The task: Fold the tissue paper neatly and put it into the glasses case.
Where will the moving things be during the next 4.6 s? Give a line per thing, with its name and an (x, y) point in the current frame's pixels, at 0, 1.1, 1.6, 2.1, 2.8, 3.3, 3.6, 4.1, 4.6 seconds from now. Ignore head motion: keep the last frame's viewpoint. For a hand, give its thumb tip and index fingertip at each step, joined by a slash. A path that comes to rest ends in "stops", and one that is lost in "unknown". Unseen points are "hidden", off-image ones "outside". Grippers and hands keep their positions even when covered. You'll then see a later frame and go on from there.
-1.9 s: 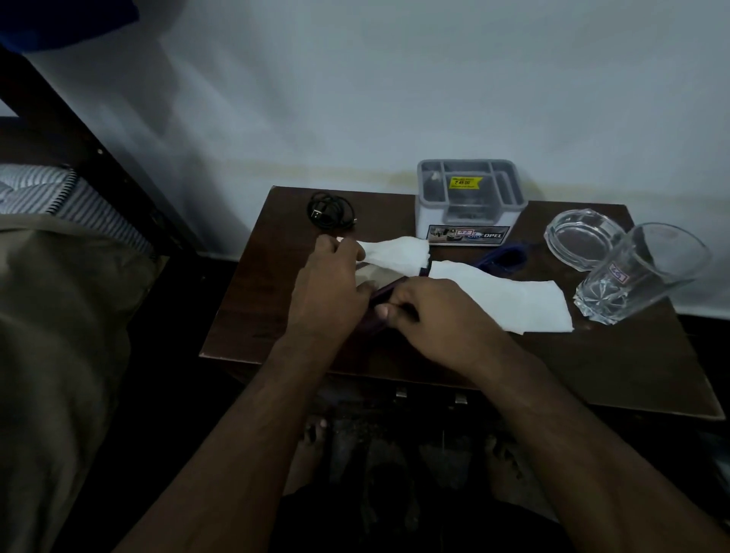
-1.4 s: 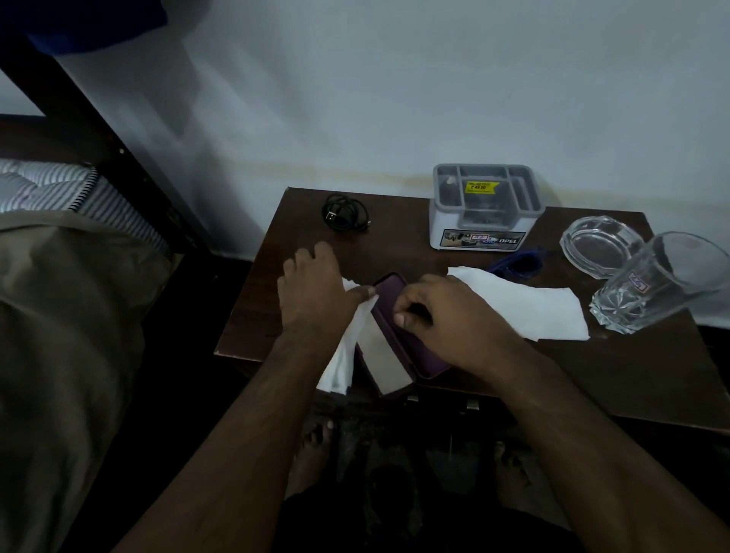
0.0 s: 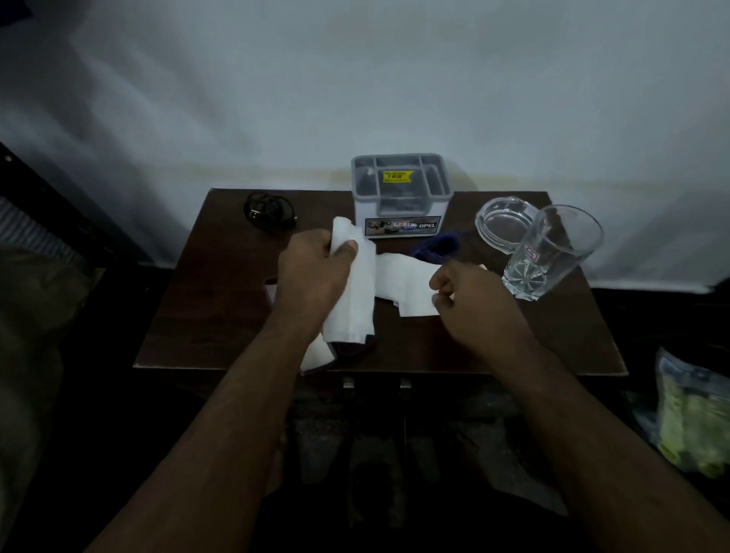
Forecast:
white tissue paper: (354, 285) (357, 289) (365, 281) (375, 279) (368, 266) (366, 267) (363, 270) (384, 278) (394, 287)
white tissue paper: (406, 280) (398, 269) (426, 232) (396, 290) hidden hidden hidden hidden hidden
white tissue paper: (420, 307) (420, 307) (420, 307) (420, 307) (420, 307) (429, 290) (445, 291) (459, 252) hidden
left hand: (352, 238)/(349, 249) (354, 246)/(348, 250) (353, 235)/(349, 241) (365, 253)/(382, 260) (347, 222)/(350, 239) (340, 222)/(346, 230) (341, 224)/(349, 232) (364, 232)/(371, 245) (384, 260)/(402, 253)
right hand: (438, 294)/(434, 283) (419, 296)/(419, 294) (454, 246)/(449, 254) (397, 268)/(396, 270) (453, 252)/(443, 259) (429, 313)/(436, 301) (434, 270)/(436, 277) (458, 233)/(453, 227) (392, 250)/(386, 255)

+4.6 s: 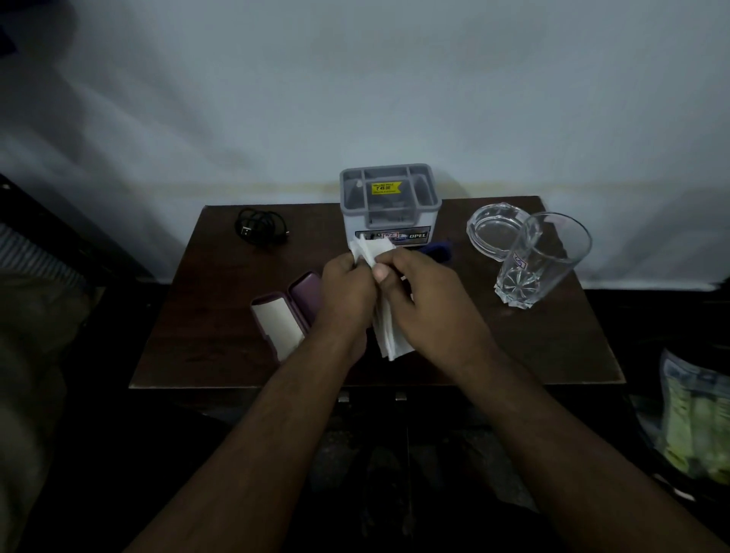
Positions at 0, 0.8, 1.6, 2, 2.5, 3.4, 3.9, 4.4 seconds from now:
white tissue paper: (384, 302) (391, 298) (392, 298) (377, 295) (395, 302) (397, 312) (378, 311) (389, 332)
left hand: (374, 274)/(391, 267) (391, 274)/(388, 251) (376, 244)/(393, 249) (366, 251)/(383, 252) (381, 247)/(394, 252) (394, 262)/(395, 257) (372, 264)/(366, 256) (390, 282)/(400, 279)
right hand: (379, 266)/(375, 270) (387, 271)/(408, 243) (407, 259)/(410, 247) (444, 232)/(436, 234) (406, 256)/(404, 246) (410, 278)/(403, 257) (403, 261)/(399, 258) (397, 289)/(386, 278)

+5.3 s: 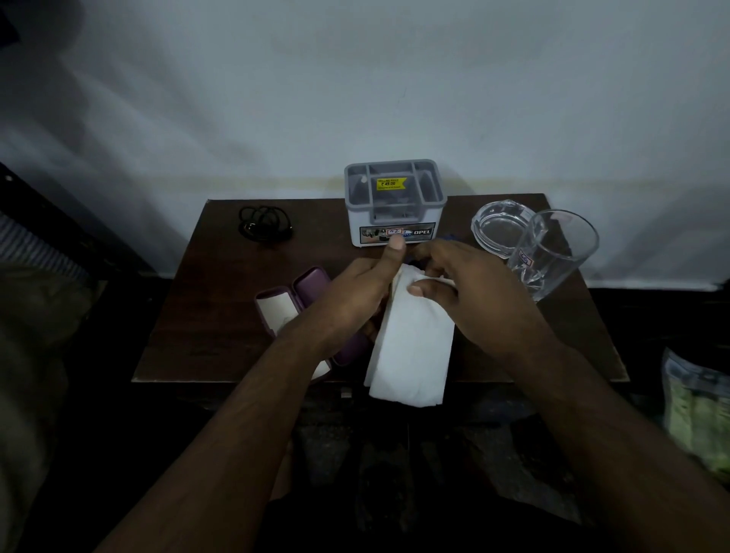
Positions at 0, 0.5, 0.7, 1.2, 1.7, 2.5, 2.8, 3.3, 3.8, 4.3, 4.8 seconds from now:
white tissue paper: (412, 336) (428, 318) (437, 319) (451, 335) (473, 330) stops
purple glasses case: (298, 310) (298, 310) (298, 310) (298, 310) (298, 310) (298, 310) (274, 332) (255, 331) (304, 295) (338, 283) (366, 272)
blue-framed glasses: (436, 247) (436, 247) (436, 247) (436, 247) (433, 249) (297, 289) (274, 319) (279, 329) hidden hidden hidden
left hand: (404, 240)/(427, 291) (426, 274)/(429, 268) (415, 267)/(429, 268) (412, 278)/(406, 280) (413, 270)/(410, 273) (282, 235)/(288, 262) (270, 285)/(256, 292) (257, 305)/(257, 299) (283, 252)/(304, 270) (342, 262)/(343, 275) (350, 263)/(357, 271)
right hand: (413, 285)/(410, 258) (425, 267)/(439, 241) (419, 289)/(441, 261) (442, 312)/(458, 263) (429, 284)/(433, 259) (311, 297)/(317, 293) (281, 322)/(292, 306) (278, 306)/(303, 295) (310, 325)/(326, 265) (371, 313)/(345, 258) (373, 309)/(362, 258)

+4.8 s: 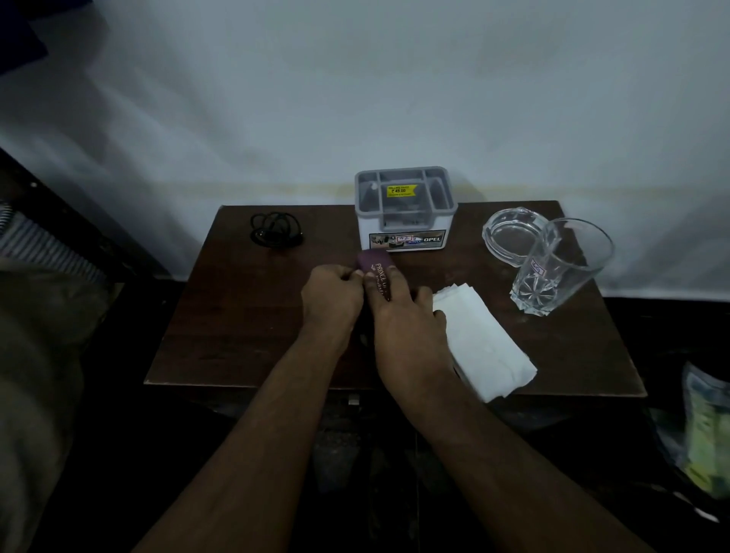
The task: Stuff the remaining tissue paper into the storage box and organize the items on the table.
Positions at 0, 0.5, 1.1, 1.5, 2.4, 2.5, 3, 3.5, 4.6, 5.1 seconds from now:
white tissue paper: (484, 342) (484, 342) (484, 342) (484, 342) (484, 342) (484, 342) (484, 342) (484, 342) (443, 233) (388, 197)
purple glasses case: (375, 279) (351, 293) (364, 289) stops
coiled black cable: (276, 229) (276, 229) (276, 229) (271, 220) (292, 223) (292, 221) (288, 220) stops
left hand: (359, 270)/(366, 278) (347, 300)/(340, 269) (270, 236)/(236, 210) (263, 214)/(257, 196) (282, 208)/(282, 203) (284, 206)/(280, 199) (286, 209)/(261, 200) (367, 262)/(364, 256) (379, 221)/(391, 252) (280, 169)/(356, 181)
right hand: (382, 316)/(371, 265) (380, 310)/(354, 276) (298, 275)/(301, 254) (272, 227)/(282, 198) (303, 235)/(295, 191) (305, 239)/(300, 189) (297, 240)/(308, 197) (402, 282)/(401, 272) (445, 257)/(461, 238) (393, 200)/(391, 189)

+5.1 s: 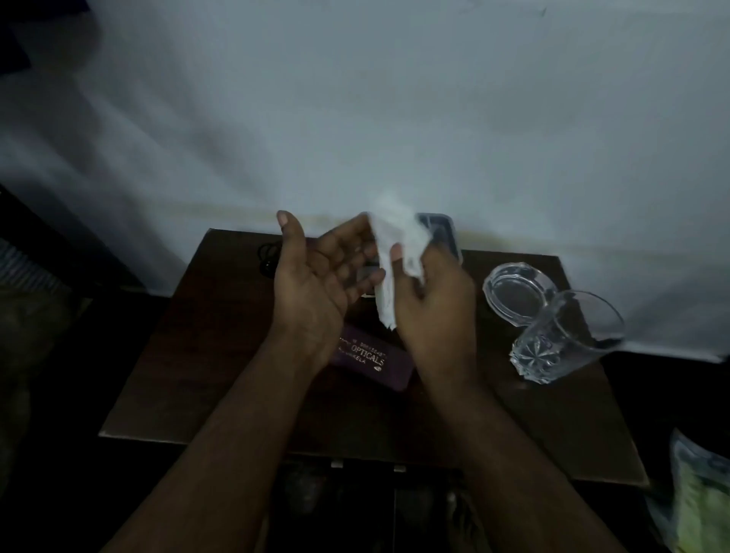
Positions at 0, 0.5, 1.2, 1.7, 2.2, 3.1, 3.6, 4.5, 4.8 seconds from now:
white tissue paper: (395, 251) (404, 192) (378, 209) (360, 216) (387, 206) (372, 223) stops
clear drinking glass: (566, 336) (566, 336) (566, 336) (566, 336) (566, 336) (566, 336) (566, 336) (562, 255) (544, 262)
left hand: (281, 213)/(361, 228) (282, 201)/(375, 199) (302, 183)/(363, 198) (278, 198)/(354, 209) (289, 202)/(362, 211) (301, 198)/(340, 199) (442, 290)/(445, 292) unknown
right hand: (401, 257)/(399, 244) (385, 206)/(373, 208) (365, 228)/(368, 224) (356, 243)/(359, 227) (371, 214)/(379, 232) (360, 227)/(386, 203) (488, 308)/(512, 268) (536, 244)/(607, 223) (515, 255)/(592, 226)

